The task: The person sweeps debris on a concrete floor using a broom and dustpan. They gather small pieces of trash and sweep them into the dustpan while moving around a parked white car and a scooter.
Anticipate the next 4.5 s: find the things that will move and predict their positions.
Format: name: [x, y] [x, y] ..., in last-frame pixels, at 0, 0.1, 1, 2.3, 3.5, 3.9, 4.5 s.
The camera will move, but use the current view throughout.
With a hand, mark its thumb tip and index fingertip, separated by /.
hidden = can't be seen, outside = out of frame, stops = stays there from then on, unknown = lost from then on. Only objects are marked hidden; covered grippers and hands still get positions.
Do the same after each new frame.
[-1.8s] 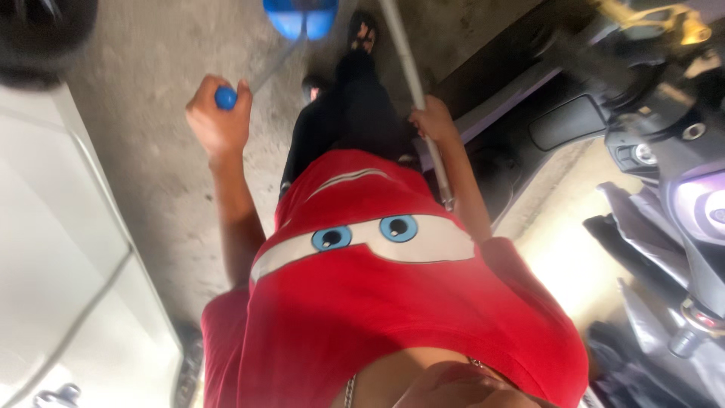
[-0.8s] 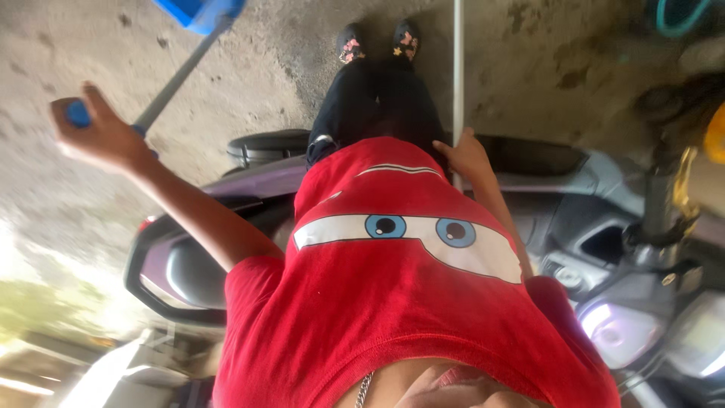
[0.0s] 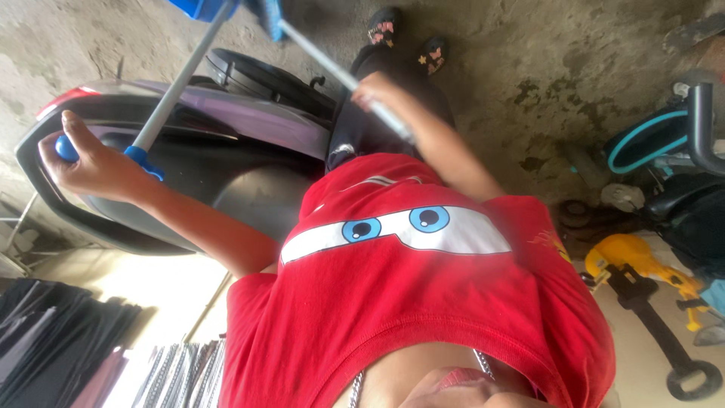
blue long-handled dustpan: [206, 8] [222, 16] outside outside outside outside outside
broom with grey handle and blue head: [328, 66] [357, 57] outside outside outside [667, 2] outside
left hand: [61, 117]/[76, 130] [72, 119]/[80, 129] outside/[40, 23] outside outside outside outside
right hand: [353, 95]/[354, 97] [392, 95]/[390, 95] [387, 11]/[386, 12] outside outside [584, 41]/[592, 38] outside

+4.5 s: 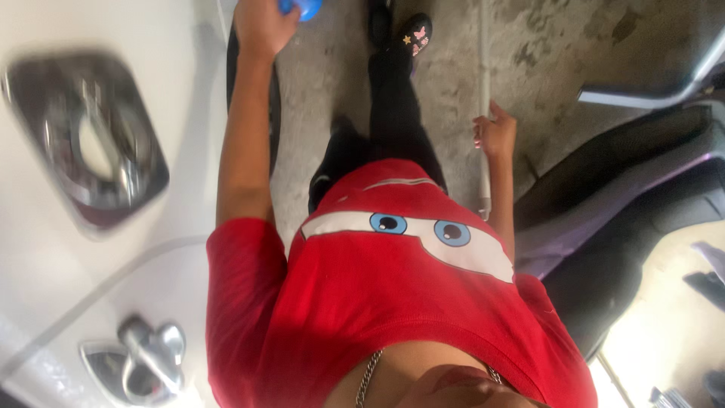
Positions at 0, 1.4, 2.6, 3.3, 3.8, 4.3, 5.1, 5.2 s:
blue long-handled dustpan: [304, 9] outside outside outside outside outside outside outside
broom with grey handle and blue head: [485, 68] [462, 42] [448, 37] outside outside outside outside outside
black sandal: [381, 23] [378, 2] hidden hidden hidden hidden hidden hidden
left hand: [296, 5]/outside outside unknown
right hand: [480, 122]/[492, 101] [439, 115]/[438, 119] [424, 104]/[423, 105] [425, 73]/[424, 76] [454, 49]/[451, 54] outside outside outside

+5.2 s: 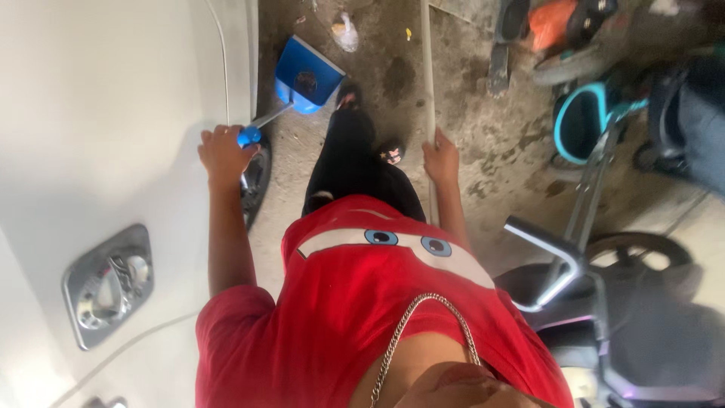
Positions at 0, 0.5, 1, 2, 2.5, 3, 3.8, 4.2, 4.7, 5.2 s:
broom with grey handle and blue head: [428, 79] outside outside outside outside outside outside outside outside outside
left hand: [258, 153]/[241, 138] [266, 110]/[246, 90] outside outside outside outside outside outside unknown
right hand: [426, 142]/[433, 125] outside outside outside outside outside outside outside outside outside

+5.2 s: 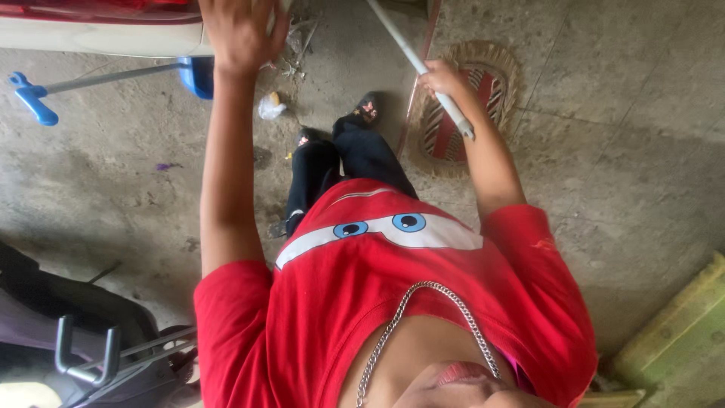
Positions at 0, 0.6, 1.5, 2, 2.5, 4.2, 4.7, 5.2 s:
blue long-handled dustpan: [199, 77] [199, 77] [199, 77] [199, 77] [199, 77] [199, 77] [155, 117] [107, 161]
broom with grey handle and blue head: [402, 43] [437, 34] [440, 26] outside [351, 50] [279, 127] [206, 158] [127, 161]
left hand: [277, 9]/[271, 2] [258, 178]/[257, 177] [257, 167]/[256, 166] [258, 162]/[257, 161] [241, 179]/[241, 176] [29, 101]/[23, 78] unknown
right hand: [419, 83]/[419, 76] [468, 66]/[468, 56] [470, 70]/[469, 55] [449, 34]/[446, 3] [390, 99]/[389, 87] [290, 195]/[297, 173] [235, 229]/[241, 206] [172, 193]/[163, 180]

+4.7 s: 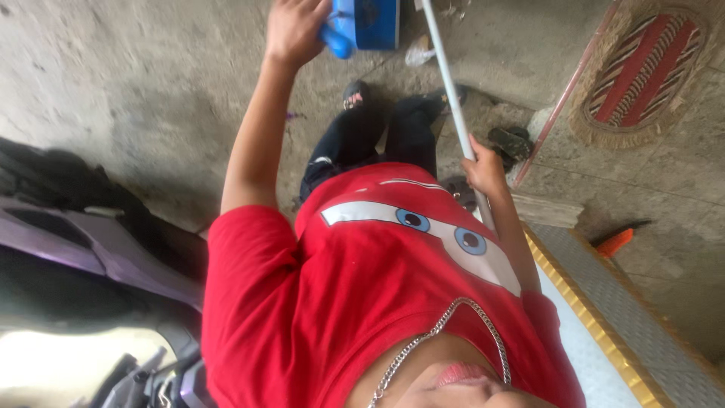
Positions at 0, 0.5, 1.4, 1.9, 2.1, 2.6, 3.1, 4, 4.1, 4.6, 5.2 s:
blue long-handled dustpan: [329, 45] [267, 91] [235, 135] [221, 189] [223, 182] [256, 178] [250, 181] [231, 174] [227, 177] [229, 189] [243, 194]
broom with grey handle and blue head: [445, 74] [331, 78] [358, 71] [292, 154] [336, 126] [394, 102] [235, 162] [279, 131] [254, 144] [242, 140] [240, 178]
right hand: [465, 163]/[470, 137] [375, 121]/[362, 106] [407, 144]/[401, 121] [326, 163]/[329, 164] [378, 148]/[380, 148] [440, 156]/[438, 146] [257, 163]/[256, 165] [336, 165]/[332, 159] [304, 165]/[300, 161] [246, 145]/[248, 146] [279, 189]/[273, 182]

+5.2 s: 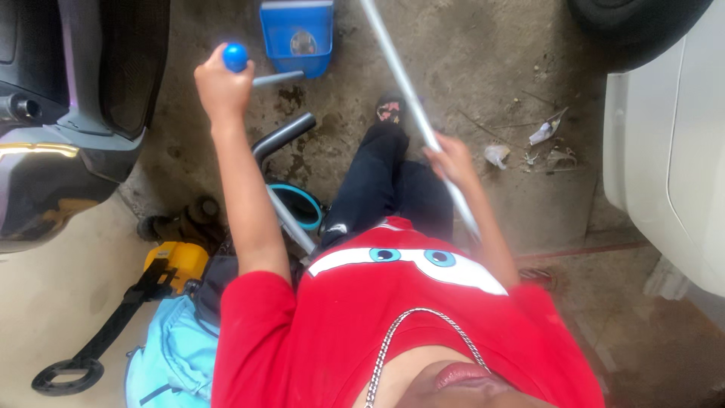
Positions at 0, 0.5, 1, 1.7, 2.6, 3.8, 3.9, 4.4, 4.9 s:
blue long-handled dustpan: [298, 39] [285, 54] [280, 87] [197, 177] [224, 171] [267, 18] [285, 42] [303, 71] outside
broom with grey handle and blue head: [406, 88] [437, 72] [432, 134] [481, 207] [492, 223] [474, 153] [466, 136] [326, 34] [348, 14]
left hand: [248, 61]/[244, 58] [259, 107]/[249, 101] [179, 116]/[173, 107] [108, 228]/[127, 243] [142, 197]/[153, 199] [178, 52]/[170, 60] [207, 63]/[198, 67] [264, 117]/[248, 110] outside
right hand: [426, 150]/[422, 135] [456, 133]/[452, 136] [436, 201]/[438, 180] [472, 253]/[477, 234] [481, 273]/[485, 256] [466, 226]/[465, 218] [464, 219]/[460, 208] [353, 90]/[361, 92] [384, 82]/[374, 79]

